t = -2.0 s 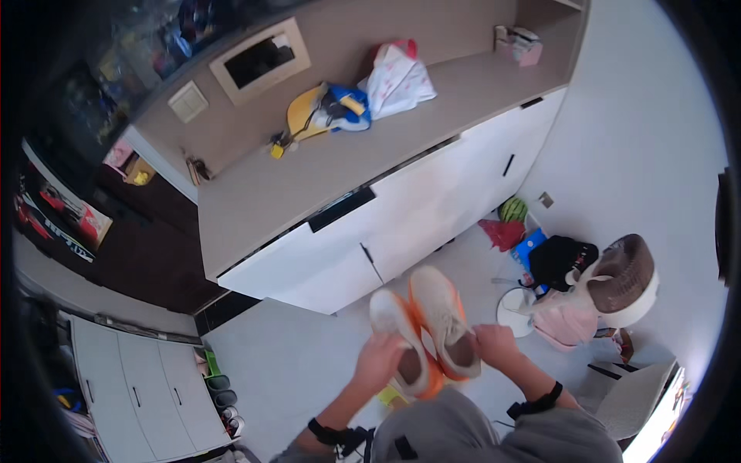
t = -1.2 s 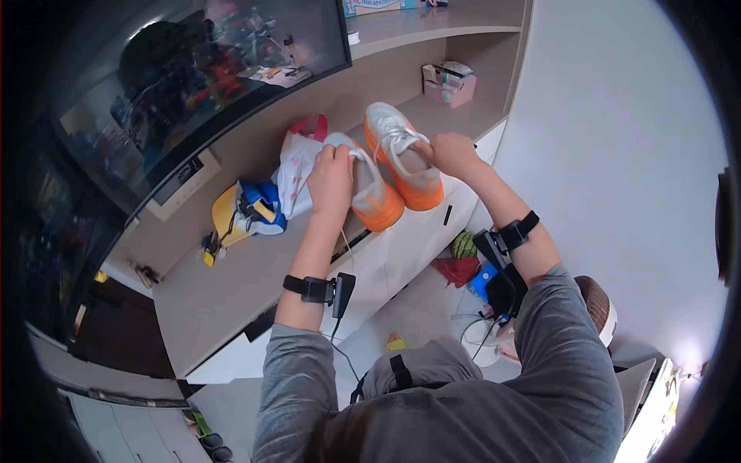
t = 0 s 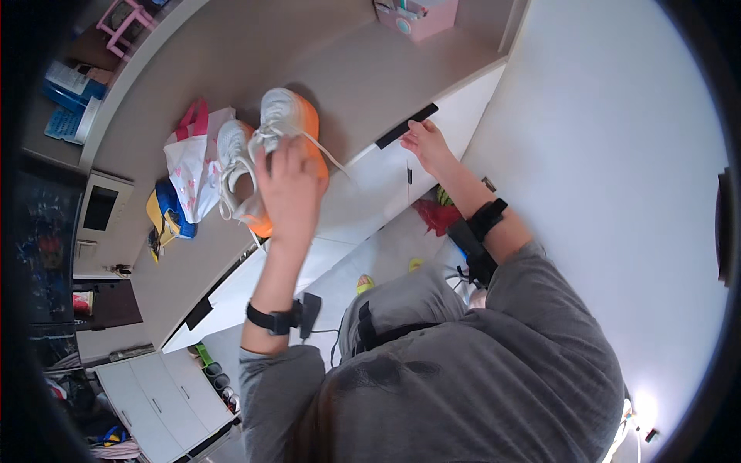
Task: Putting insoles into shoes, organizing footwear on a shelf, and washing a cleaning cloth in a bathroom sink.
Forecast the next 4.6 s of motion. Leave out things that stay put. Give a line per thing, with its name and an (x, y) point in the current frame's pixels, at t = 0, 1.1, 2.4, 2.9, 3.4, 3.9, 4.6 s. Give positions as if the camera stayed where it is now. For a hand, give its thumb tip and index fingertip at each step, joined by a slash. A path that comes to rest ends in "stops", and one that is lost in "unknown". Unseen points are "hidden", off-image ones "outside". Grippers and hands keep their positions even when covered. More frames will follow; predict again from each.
white and orange sneaker: (292, 137) (291, 153) (291, 153) (291, 153) (285, 147) (271, 145) (278, 146)
grey and blue insole: hidden (497, 150) (373, 172) (340, 106) (363, 97) stops
grey and blue insole: hidden hidden (377, 125) (372, 62) (369, 83) stops
white drawer with black handle: (411, 134) (473, 195) (420, 123) (415, 131) stops
left hand: (322, 180)/(312, 158) (474, 171)/(473, 161) (329, 188)/(331, 173) (325, 82)/(327, 68) (282, 155)/(270, 135) (277, 170)/(275, 162) (279, 152)/(274, 136)
right hand: (413, 121)/(414, 127) (472, 208)/(490, 222) (424, 126)/(436, 122) (388, 99)/(371, 43) (324, 124)/(325, 90) (318, 139)/(317, 131) (314, 132)/(316, 125)

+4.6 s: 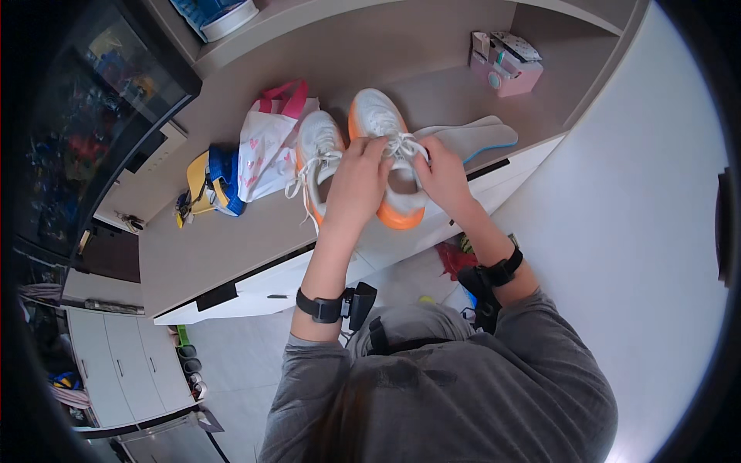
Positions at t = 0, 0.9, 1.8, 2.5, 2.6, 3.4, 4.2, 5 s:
left hand: (389, 162)/(387, 146) (392, 172)/(393, 159) (396, 184)/(397, 172) (393, 180)/(394, 167) (390, 180)/(392, 168) (379, 150)/(375, 145) (349, 113)/(349, 105) (346, 109)/(359, 91)
right hand: (417, 156)/(420, 149) (444, 329)/(444, 329) (419, 324)/(418, 324) (421, 371)/(417, 375) (420, 368)/(416, 372) (387, 138)/(388, 133) (380, 143)/(380, 138) (400, 100)/(400, 105)

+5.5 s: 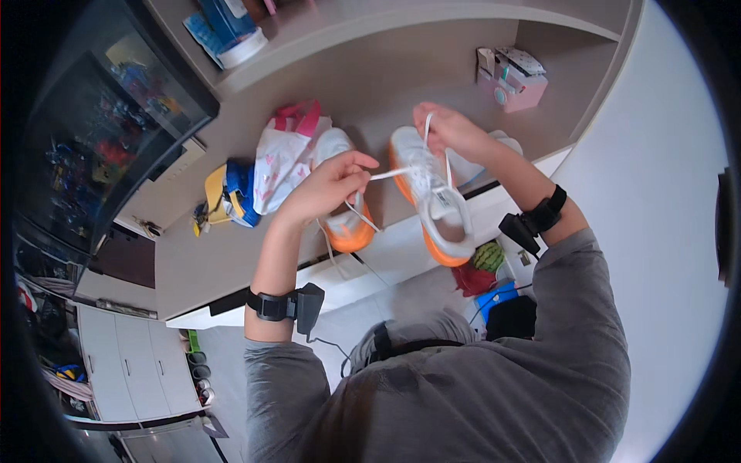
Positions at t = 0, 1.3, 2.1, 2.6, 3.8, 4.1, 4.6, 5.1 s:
white and orange sneaker: (431, 194) (446, 152) (382, 134) (385, 149) (400, 183) (404, 184) (409, 185) (409, 180)
grey and blue insole: (480, 162) (480, 162) (480, 162) (480, 162) (480, 162) (480, 162) (480, 162) (464, 162)
left hand: (365, 176)/(376, 164) (457, 81)/(470, 66) (398, 171)/(392, 159) (385, 181)/(369, 135) (379, 147)/(383, 155) (382, 143)/(381, 164) (413, 161)/(404, 153) (397, 139)/(387, 148)
right hand: (420, 117)/(417, 129) (470, 140)/(460, 114) (409, 168)/(406, 135) (414, 171)/(410, 145) (416, 166)/(424, 170) (414, 156)/(421, 165) (416, 151)/(418, 159) (479, 183)/(480, 156)

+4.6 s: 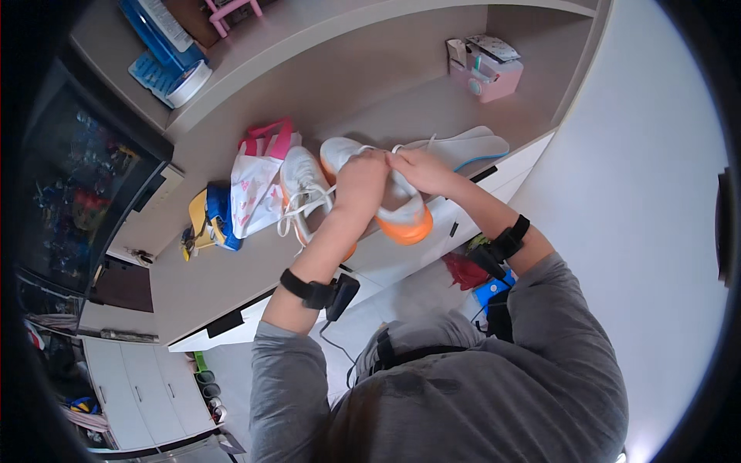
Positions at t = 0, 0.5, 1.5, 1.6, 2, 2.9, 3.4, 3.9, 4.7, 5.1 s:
white and orange sneaker: (386, 191) (385, 186) (398, 172) (398, 172) (396, 174) (388, 174) (378, 175) (387, 157) (382, 134) (394, 148)
grey and blue insole: (467, 153) (442, 161) (573, 89) (578, 91) (484, 136) (418, 167) hidden hidden hidden hidden
left hand: (387, 166)/(378, 159) (369, 146)/(360, 155) (397, 158)/(410, 155) (400, 158)/(415, 149) (395, 157)/(409, 136) (395, 174)/(410, 149) (386, 177)/(407, 150) (412, 169)/(412, 132) (331, 187)/(361, 170) (342, 191)/(378, 182)
right hand: (390, 155)/(394, 163) (460, 180)/(459, 152) (556, 95)/(558, 85) (558, 98)/(561, 90) (462, 156)/(460, 147) (449, 175)/(448, 171) (400, 183)/(401, 182) (406, 173)/(402, 172) (407, 222)/(403, 206) (407, 234)/(398, 222)

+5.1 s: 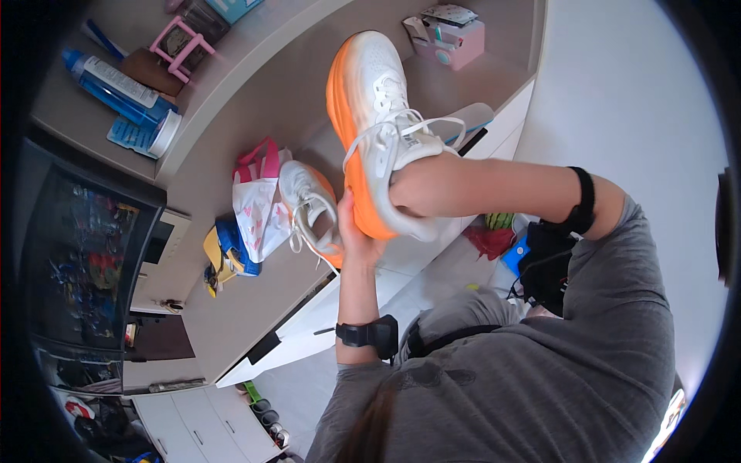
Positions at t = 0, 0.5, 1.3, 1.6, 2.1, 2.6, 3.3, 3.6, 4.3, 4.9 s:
white and orange sneaker: (382, 137) (394, 134) (379, 131) (378, 131) (379, 140) (389, 129) (391, 137) (388, 139) (343, 131) (387, 150)
left hand: (344, 190)/(377, 172) (351, 184)/(374, 168) (338, 186)/(360, 167) (338, 188)/(358, 169) unknown
right hand: (414, 215)/(403, 206) (397, 214)/(378, 202) (408, 187)/(388, 168) (398, 188)/(377, 166) (394, 194)/(374, 181) (373, 198)/(355, 184) (373, 176)/(360, 161) (370, 162)/(360, 149) (435, 124)/(426, 94) (373, 119)/(374, 116)

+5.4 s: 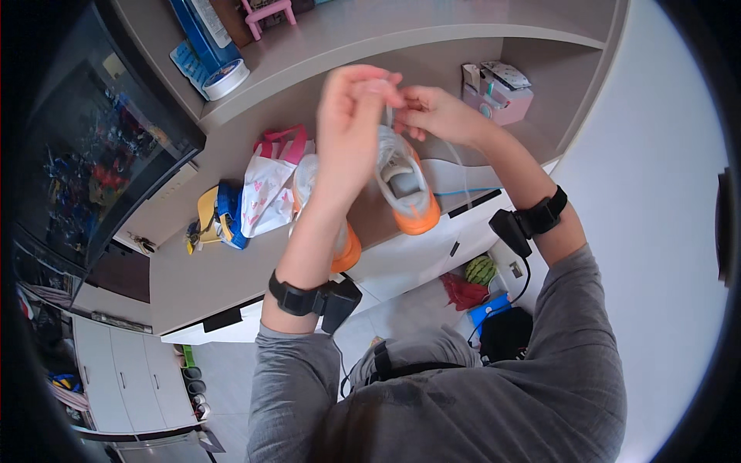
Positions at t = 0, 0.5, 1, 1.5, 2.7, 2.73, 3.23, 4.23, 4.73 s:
white and orange sneaker: (404, 179) (407, 185) (403, 183) (407, 185) (410, 188) (410, 189) (397, 178) (383, 163) (383, 163)
left hand: (368, 83)/(379, 80) (392, 167)/(383, 143) (383, 156)/(381, 155) (389, 165)/(384, 160) (392, 172)/(389, 162) (393, 173)/(390, 163) (381, 148)/(375, 142) (314, 213)/(306, 217) (314, 224)/(319, 210)
right hand: (403, 123)/(394, 122) (419, 87)/(398, 75) (405, 141)/(386, 134) (404, 188)/(398, 183) (430, 169)/(418, 165) (429, 165)/(419, 161) (416, 207)/(411, 195) (347, 204)/(343, 193) (372, 194)/(370, 184)

